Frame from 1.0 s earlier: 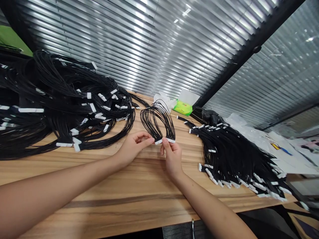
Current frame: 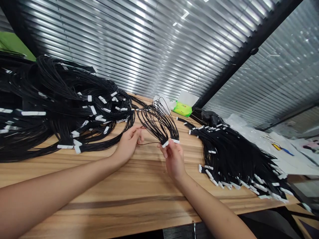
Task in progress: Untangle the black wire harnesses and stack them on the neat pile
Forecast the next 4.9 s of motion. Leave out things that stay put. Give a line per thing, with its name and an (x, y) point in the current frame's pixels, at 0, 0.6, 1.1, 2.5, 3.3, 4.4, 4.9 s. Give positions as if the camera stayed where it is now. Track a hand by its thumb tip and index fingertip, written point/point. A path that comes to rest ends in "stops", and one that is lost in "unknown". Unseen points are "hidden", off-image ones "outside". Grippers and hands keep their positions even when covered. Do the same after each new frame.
black wire harness with two white connectors: (159, 123) (150, 128) (143, 136) (156, 127) (159, 123) (142, 135) (139, 137)
left hand: (143, 129)/(144, 134) (144, 128)/(143, 124) unknown
right hand: (170, 138)/(167, 149) (167, 142)/(164, 151) (160, 148)/(157, 158) (166, 139)/(164, 150) (168, 139)/(165, 150) (159, 146)/(155, 155) (156, 148)/(152, 158)

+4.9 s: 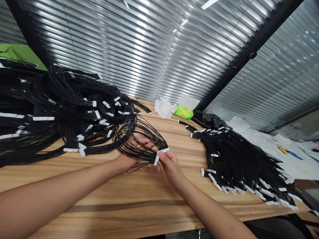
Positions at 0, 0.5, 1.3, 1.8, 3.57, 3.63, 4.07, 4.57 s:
black wire harness with two white connectors: (141, 140) (147, 137) (159, 128) (160, 128) (152, 135) (151, 136) (141, 145) (146, 136)
left hand: (155, 143)/(154, 146) (150, 136)/(150, 135) (152, 141)/(151, 144) (152, 141)/(150, 143) unknown
right hand: (158, 151)/(154, 161) (162, 146)/(161, 160) (166, 144)/(164, 153) (164, 145)/(163, 155) (162, 155)/(159, 161) (163, 156)/(158, 160) (159, 158)/(154, 166) (162, 146)/(159, 156)

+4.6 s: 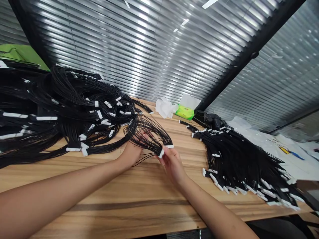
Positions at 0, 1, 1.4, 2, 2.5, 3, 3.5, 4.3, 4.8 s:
black wire harness with two white connectors: (148, 136) (154, 133) (160, 129) (160, 128) (160, 127) (165, 124) (150, 135) (151, 144) (146, 141)
right hand: (164, 145)/(161, 156) (166, 144)/(165, 158) (170, 140)/(168, 152) (166, 143)/(165, 152) (166, 144)/(165, 154) (174, 141)/(171, 152) (166, 149)/(161, 156) (172, 147)/(169, 156) (167, 146)/(165, 155)

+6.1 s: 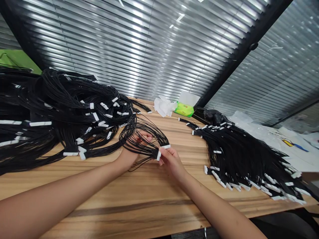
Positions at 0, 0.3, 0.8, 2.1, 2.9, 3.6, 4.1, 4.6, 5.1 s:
black wire harness with two white connectors: (144, 139) (145, 140) (146, 138) (160, 127) (158, 129) (161, 126) (158, 127) (147, 138) (141, 142)
left hand: (152, 137)/(150, 138) (152, 138)/(150, 140) (153, 139)/(153, 140) (153, 143)/(155, 142) (155, 145)/(156, 144) (148, 136)/(145, 146) (146, 133)/(149, 135) (138, 129)/(135, 124) (156, 156)/(153, 143)
right hand: (159, 148)/(157, 158) (159, 148)/(158, 159) (160, 147)/(159, 159) (169, 140)/(169, 153) (166, 140)/(166, 152) (175, 136)/(173, 140) (169, 141)/(167, 149) (163, 150)/(161, 159) (160, 150)/(159, 160)

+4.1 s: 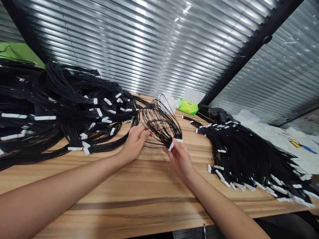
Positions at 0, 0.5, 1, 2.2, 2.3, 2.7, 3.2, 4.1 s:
black wire harness with two white connectors: (162, 124) (150, 135) (144, 139) (148, 134) (149, 133) (161, 125) stops
left hand: (150, 130)/(153, 132) (142, 126)/(138, 120) (159, 153)/(156, 140) (151, 132)/(154, 134) (150, 130)/(153, 131) (153, 135)/(156, 133) (157, 142)/(160, 141) (157, 140)/(151, 144)
right hand: (173, 139)/(170, 147) (167, 147)/(165, 156) (164, 147)/(163, 157) (164, 145)/(161, 155) (164, 143)/(163, 155) (171, 137)/(170, 149) (170, 137)/(170, 150) (172, 133)/(171, 141)

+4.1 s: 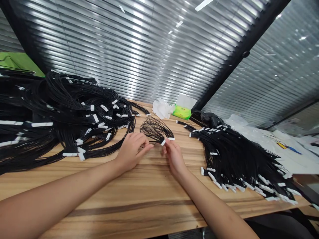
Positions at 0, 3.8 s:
black wire harness with two white connectors: (156, 130) (140, 141)
right hand: (166, 137)/(165, 145) (155, 149)/(153, 159)

